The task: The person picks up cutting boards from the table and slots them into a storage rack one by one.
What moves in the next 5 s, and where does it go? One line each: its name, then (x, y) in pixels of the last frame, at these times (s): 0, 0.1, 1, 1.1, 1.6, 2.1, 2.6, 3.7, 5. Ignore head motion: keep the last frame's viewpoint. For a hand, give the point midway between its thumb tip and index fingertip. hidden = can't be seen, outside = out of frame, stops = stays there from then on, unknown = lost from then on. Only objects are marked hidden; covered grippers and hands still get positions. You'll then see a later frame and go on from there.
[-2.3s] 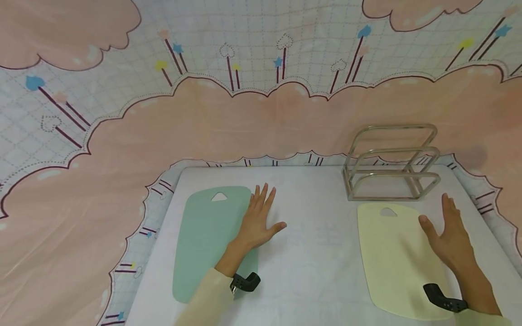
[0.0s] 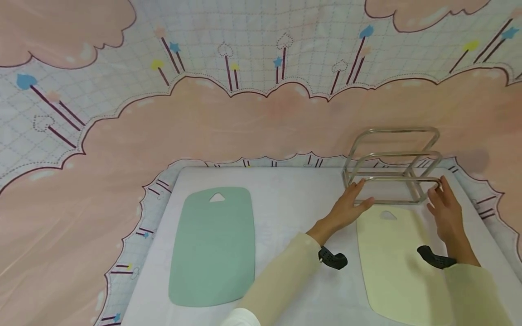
metal wire rack: (392, 166) (391, 166) (374, 166) (373, 166) (366, 166) (356, 166) (346, 167) (325, 170) (304, 182)
left hand: (362, 188) (359, 189) (342, 189) (340, 188) (334, 189) (325, 191) (316, 194) (299, 202) (272, 213)
right hand: (432, 184) (431, 184) (410, 183) (408, 184) (402, 183) (392, 183) (382, 183) (362, 183) (338, 198)

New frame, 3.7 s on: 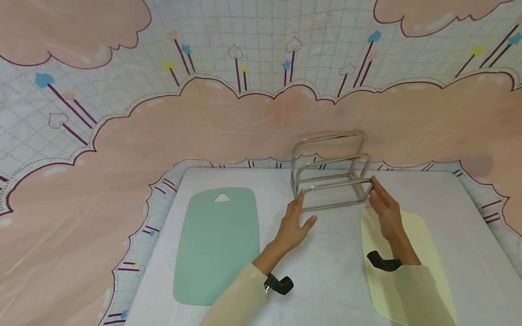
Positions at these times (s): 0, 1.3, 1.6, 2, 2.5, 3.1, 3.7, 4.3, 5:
metal wire rack: (330, 172) (310, 183) (309, 185) stops
left hand: (304, 203) (277, 214) (273, 214) (269, 214) (268, 212) (267, 212) (255, 210) (227, 211) (208, 219)
right hand: (367, 185) (343, 199) (340, 205) (337, 209) (334, 212) (333, 214) (334, 214) (313, 217) (272, 232)

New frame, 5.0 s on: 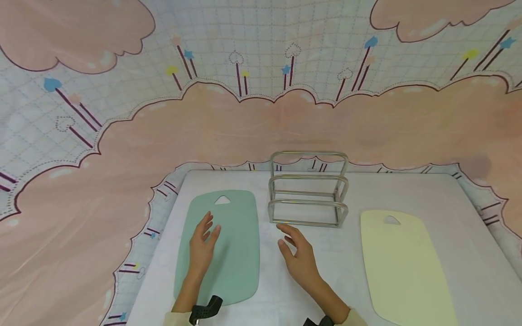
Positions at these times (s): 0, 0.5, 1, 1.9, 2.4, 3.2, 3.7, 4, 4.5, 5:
left hand: (210, 220) (200, 225) (192, 230) (180, 233) (176, 235) (175, 233) (181, 231) (182, 230) (180, 226) (177, 225)
right hand: (272, 233) (261, 242) (258, 247) (252, 251) (252, 251) (250, 250) (250, 242) (253, 239) (256, 235) (256, 231)

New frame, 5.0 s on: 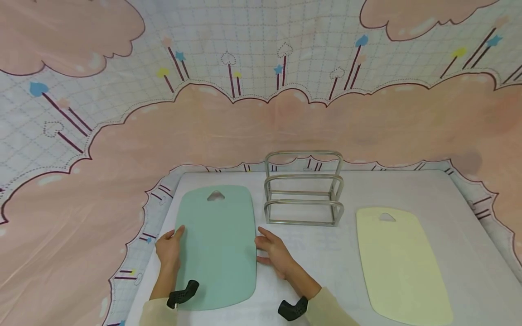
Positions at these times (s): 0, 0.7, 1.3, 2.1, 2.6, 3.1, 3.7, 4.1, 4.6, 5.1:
mint green cutting board: (214, 246) (214, 243) (214, 242) (217, 239) (215, 234) (215, 230) (214, 228) (212, 226) (209, 222) (207, 220)
left hand: (172, 228) (169, 224) (168, 223) (170, 220) (168, 216) (165, 215) (161, 216) (158, 216) (153, 214) (152, 214)
right hand: (252, 232) (252, 229) (250, 230) (248, 230) (248, 226) (248, 224) stops

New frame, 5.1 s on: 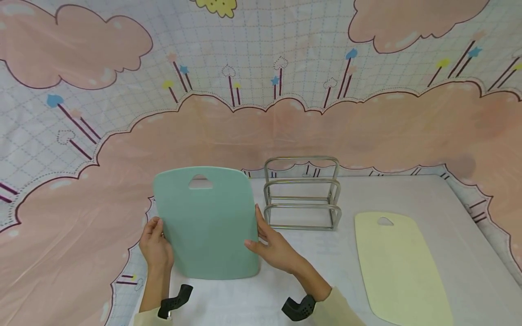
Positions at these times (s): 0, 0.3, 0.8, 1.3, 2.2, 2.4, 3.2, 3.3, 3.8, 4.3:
mint green cutting board: (208, 223) (207, 221) (204, 219) (203, 218) (201, 218) (201, 219) (201, 219) (200, 219) (199, 220) (191, 208)
left hand: (156, 218) (156, 219) (154, 219) (152, 219) (150, 219) (150, 219) (155, 224) (156, 225) (151, 228) (142, 217)
right hand: (246, 223) (246, 223) (245, 222) (245, 222) (245, 223) (244, 222) (247, 222) (246, 222) (243, 224) (239, 213)

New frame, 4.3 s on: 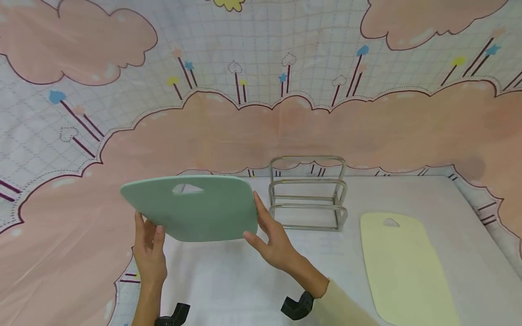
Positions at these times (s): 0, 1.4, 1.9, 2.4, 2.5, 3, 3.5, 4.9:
mint green cutting board: (196, 207) (206, 164) (215, 164) (220, 164) (221, 164) (226, 165) (234, 166) (239, 165)
left hand: (146, 216) (158, 174) (171, 173) (177, 169) (178, 169) (183, 170) (191, 170) (195, 173)
right hand: (245, 214) (254, 158) (259, 157) (264, 159) (265, 159) (269, 158) (275, 158) (283, 157)

